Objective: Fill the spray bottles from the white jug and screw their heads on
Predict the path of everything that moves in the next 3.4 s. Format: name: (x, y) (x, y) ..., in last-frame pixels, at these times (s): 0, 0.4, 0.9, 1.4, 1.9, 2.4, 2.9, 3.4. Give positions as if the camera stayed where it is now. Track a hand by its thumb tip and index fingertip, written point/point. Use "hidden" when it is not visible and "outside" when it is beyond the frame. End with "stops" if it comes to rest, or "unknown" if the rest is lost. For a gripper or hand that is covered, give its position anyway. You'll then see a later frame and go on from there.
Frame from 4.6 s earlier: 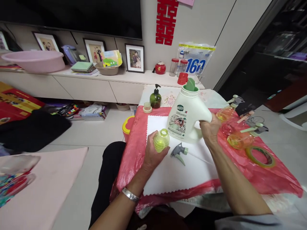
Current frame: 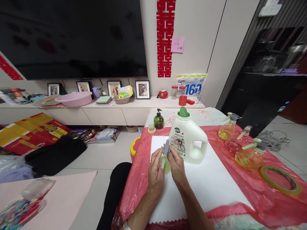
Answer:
yellow spray bottle: (166, 166) (166, 167) (165, 165) (165, 166) (165, 166) (164, 166) (177, 165) (263, 175)
grey and green spray head: (166, 150) (163, 151) (162, 150) (161, 151) (162, 150) (161, 150) (184, 149) (288, 162)
left hand: (162, 159)/(162, 149) (164, 155)/(163, 148) (162, 151)/(160, 150) (162, 152)/(160, 150) (161, 152)/(161, 150) (161, 152)/(162, 149) (161, 162)/(157, 154) (164, 168)/(161, 162)
right hand: (168, 152)/(164, 147) (164, 155)/(166, 149) (164, 156)/(166, 149) (163, 156)/(165, 150) (162, 156)/(165, 150) (164, 154)/(164, 153) (181, 155)/(181, 152) (276, 167)/(276, 162)

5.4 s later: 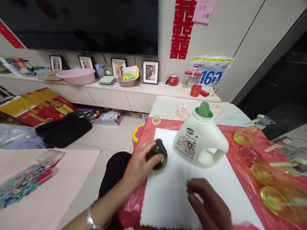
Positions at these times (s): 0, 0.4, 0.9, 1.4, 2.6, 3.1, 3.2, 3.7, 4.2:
white jug with green spout: (199, 138) (199, 138) (199, 138) (199, 138) (201, 138) (216, 148) (219, 149) (222, 154) (225, 149)
dark green pump bottle: (158, 158) (164, 179) (163, 175) (164, 174) (166, 153) (167, 153) (168, 153) (165, 150) (166, 151)
black pump head: (158, 146) (165, 174) (165, 168) (173, 163) (183, 183) stops
left hand: (162, 152)/(162, 143) (170, 182)/(166, 162) (170, 184)/(162, 162) (172, 188)/(162, 161) (171, 164)/(158, 143) (172, 165)/(159, 143) (171, 164)/(158, 143) (171, 161)/(156, 142) (171, 161)/(156, 142)

